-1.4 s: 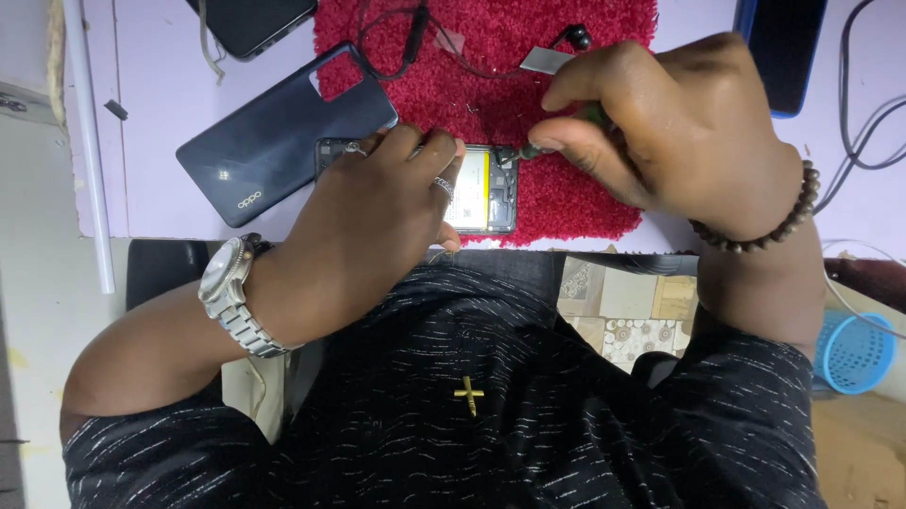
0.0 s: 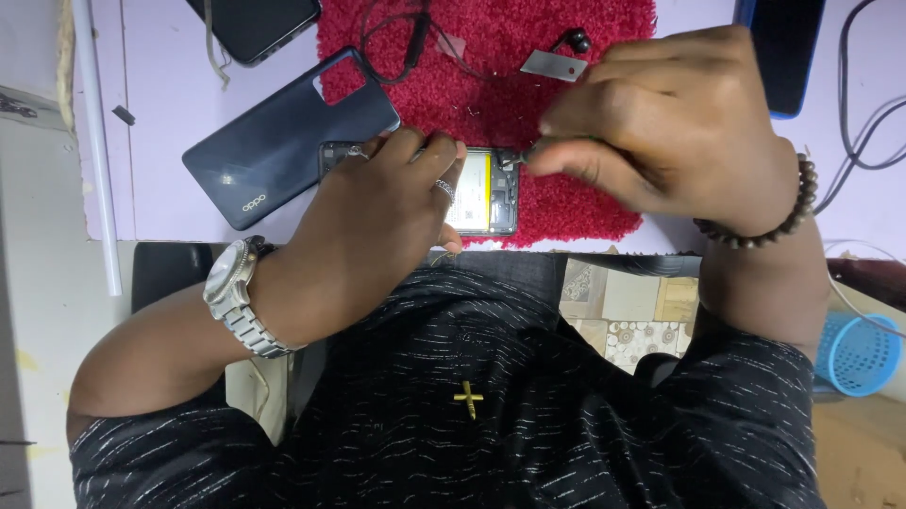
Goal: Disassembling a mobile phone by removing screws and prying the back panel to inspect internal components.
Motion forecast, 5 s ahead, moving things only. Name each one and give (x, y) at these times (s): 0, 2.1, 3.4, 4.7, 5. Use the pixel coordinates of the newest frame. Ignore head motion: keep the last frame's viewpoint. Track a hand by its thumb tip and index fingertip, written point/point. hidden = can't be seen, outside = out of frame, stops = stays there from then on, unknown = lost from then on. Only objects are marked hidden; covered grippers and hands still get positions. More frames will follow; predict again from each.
green-handled screwdriver: (535, 150) (577, 66) (559, 59) (573, 93) (580, 97)
left hand: (455, 246)/(451, 149) (428, 113)/(441, 149) (488, 195)/(435, 166) (490, 191)/(432, 174) (489, 189)/(431, 172)
right hand: (535, 158)/(557, 124) outside/(635, 35) (568, 6)/(583, 34) (552, 64)/(577, 52) (560, 105)/(580, 74)

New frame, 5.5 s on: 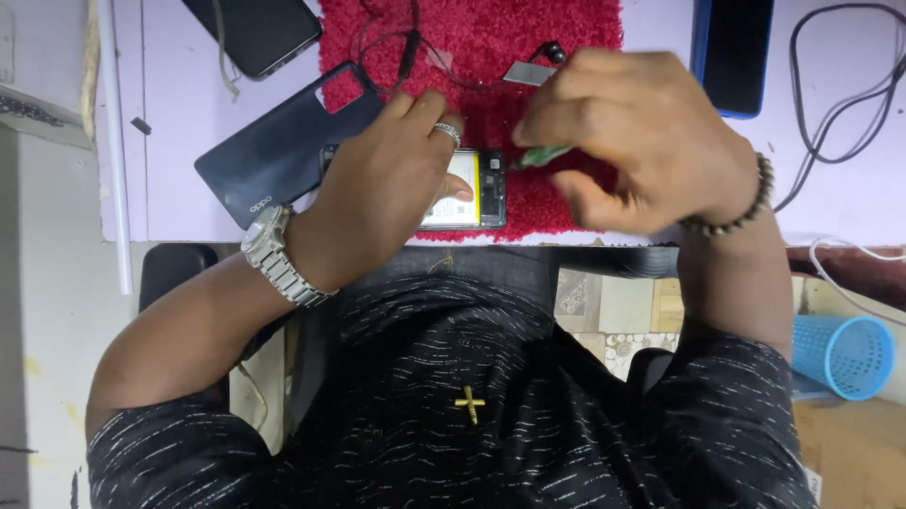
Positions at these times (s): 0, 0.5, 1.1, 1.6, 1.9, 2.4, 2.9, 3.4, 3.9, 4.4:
green-handled screwdriver: (549, 151) (556, 133) (541, 157) (563, 128) (561, 125) (574, 94) (563, 136) (550, 152) (555, 151) (562, 142)
left hand: (469, 194)/(426, 171) (471, 189)/(440, 158) (469, 182)/(437, 182) (469, 187)/(439, 179) (473, 190)/(442, 166) (479, 142)/(454, 158) (438, 130)/(454, 110) (442, 128)/(449, 125) stops
right hand: (540, 168)/(527, 138) (549, 140)/(538, 121) (542, 160)/(541, 143) (536, 127)/(536, 91) (561, 84)/(569, 86) (611, 41)/(610, 53) (562, 91)/(566, 99) (535, 164)/(554, 136) (546, 158)/(553, 140) (538, 154)/(547, 127)

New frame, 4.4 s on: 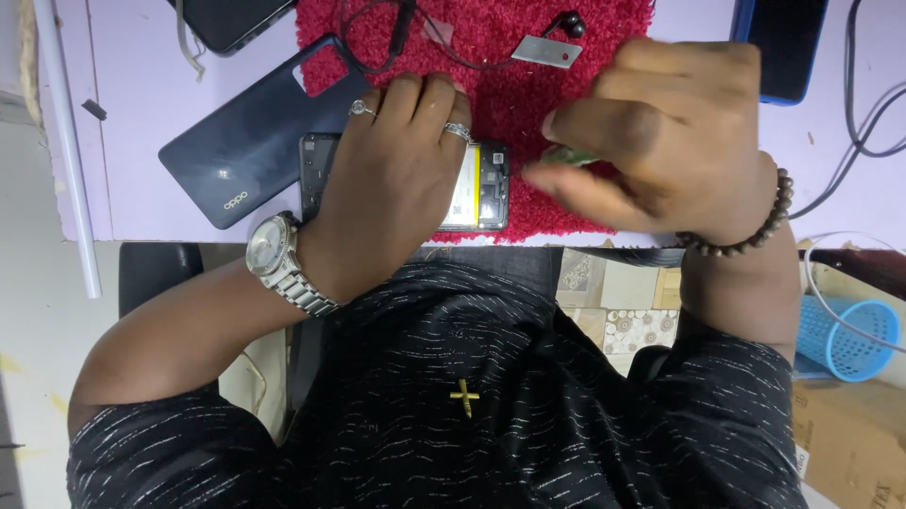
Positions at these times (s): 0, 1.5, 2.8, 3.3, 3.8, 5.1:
green-handled screwdriver: (569, 156) (563, 74) (546, 76) (545, 77) (547, 76) (563, 132)
left hand: (437, 126)/(443, 124) (435, 128)/(442, 121) (441, 127)/(446, 116) (437, 126)/(444, 117) (434, 126)/(444, 116) (428, 129)/(433, 140)
right hand: (539, 171)/(553, 135) (585, 8)/(583, 26) (558, 4)/(550, 22) (560, 7)/(554, 28) (562, 10)/(554, 25) (566, 81)/(567, 83)

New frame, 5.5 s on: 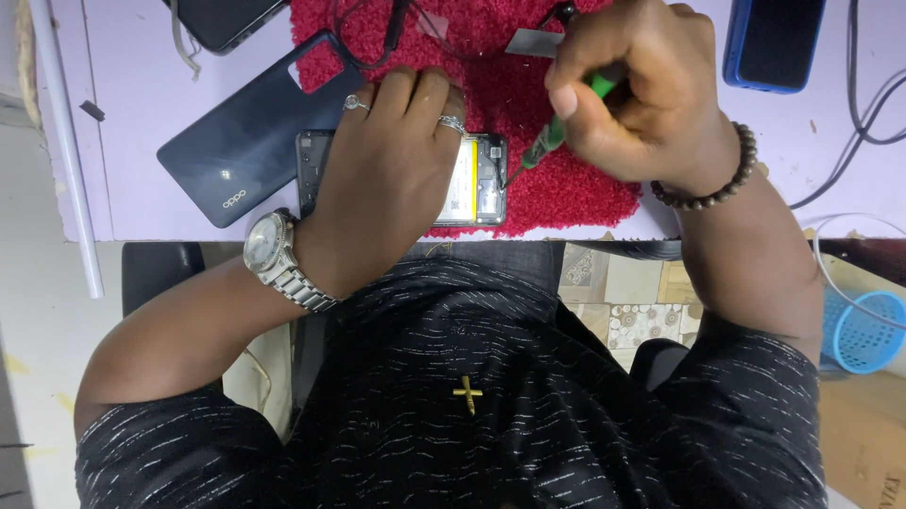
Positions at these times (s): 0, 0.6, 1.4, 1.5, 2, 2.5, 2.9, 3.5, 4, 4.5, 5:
green-handled screwdriver: (558, 127) (543, 192) (568, 176) (564, 181) (570, 176) (571, 170) (612, 168) (663, 165) (652, 166) (590, 144) (620, 142)
left hand: (426, 121)/(439, 117) (432, 127)/(434, 131) (440, 116)/(437, 129) (436, 117)/(435, 132) (430, 120)/(434, 123) (430, 115)/(434, 120) (435, 120)/(434, 129) (431, 125)/(432, 130) (435, 128)/(433, 141) (434, 125)/(434, 131) (431, 123)/(433, 119)
right hand: (564, 82)/(563, 88) (535, 209)/(547, 169) (551, 176)/(541, 122) (567, 194)/(541, 129) (571, 177)/(557, 141) (602, 143)/(592, 122) (515, 179)/(512, 172) (503, 172)/(531, 193) (533, 174)/(521, 191) (568, 170)/(561, 168) (525, 155)/(522, 163)

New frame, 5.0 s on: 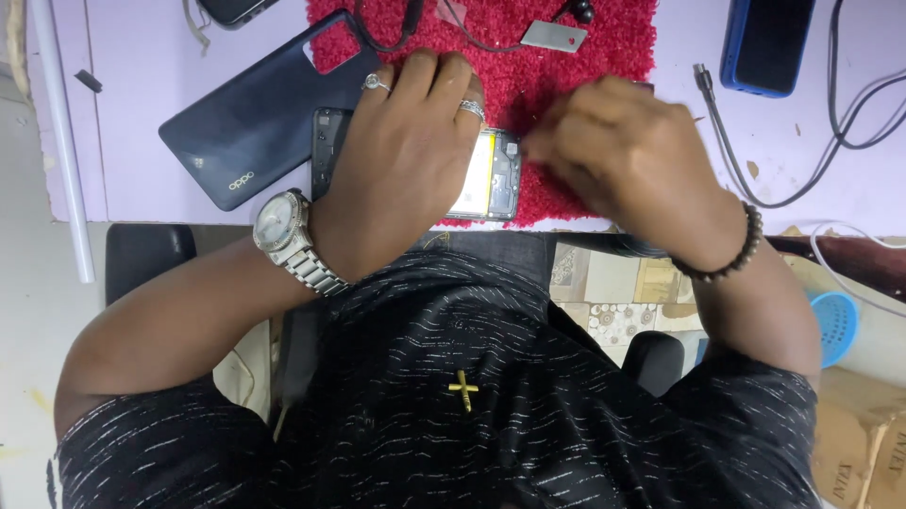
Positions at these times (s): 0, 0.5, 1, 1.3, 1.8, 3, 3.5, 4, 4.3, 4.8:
green-handled screwdriver: (639, 134) (672, 133) (675, 163) (668, 160) (668, 160) hidden (657, 220) (612, 228) (594, 249) (576, 249)
left hand: (453, 110)/(453, 107) (456, 115)/(455, 120) (455, 124)/(448, 136) (466, 126)/(457, 134) (466, 121)/(454, 139) (451, 121)/(445, 138) (447, 115)/(445, 126) (448, 114)/(450, 118) (449, 114)/(447, 123) (449, 114)/(448, 125)
right hand: (543, 146)/(541, 153) (518, 186)/(536, 188) (528, 197)/(534, 185) (535, 185)/(528, 182) (526, 190)/(533, 177) (529, 104)/(538, 83) (647, 230)/(670, 173) (624, 236)/(644, 198) (581, 261)/(603, 239) (550, 281)/(586, 237)

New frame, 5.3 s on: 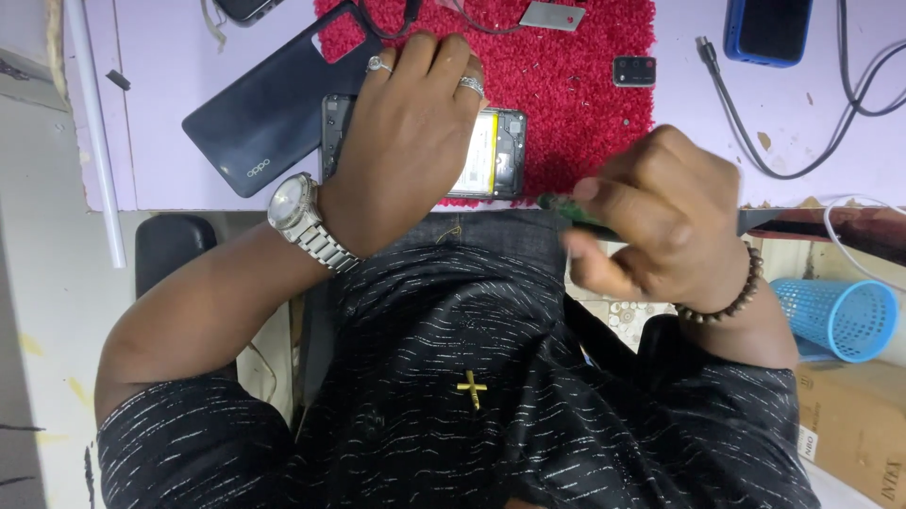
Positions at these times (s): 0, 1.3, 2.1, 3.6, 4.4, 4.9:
green-handled screwdriver: (578, 212) (604, 186) hidden (651, 32) (572, 169) (577, 173)
left hand: (457, 90)/(457, 96) (450, 87)/(453, 98) (454, 88)/(454, 101) (452, 89)/(449, 114) (463, 87)/(461, 87) (459, 90)/(461, 84)
right hand: (551, 232)/(593, 200) (624, 179)/(645, 158) (521, 190)/(534, 198) (624, 43)/(590, 26) (575, 178)/(603, 133) (584, 187)/(612, 132)

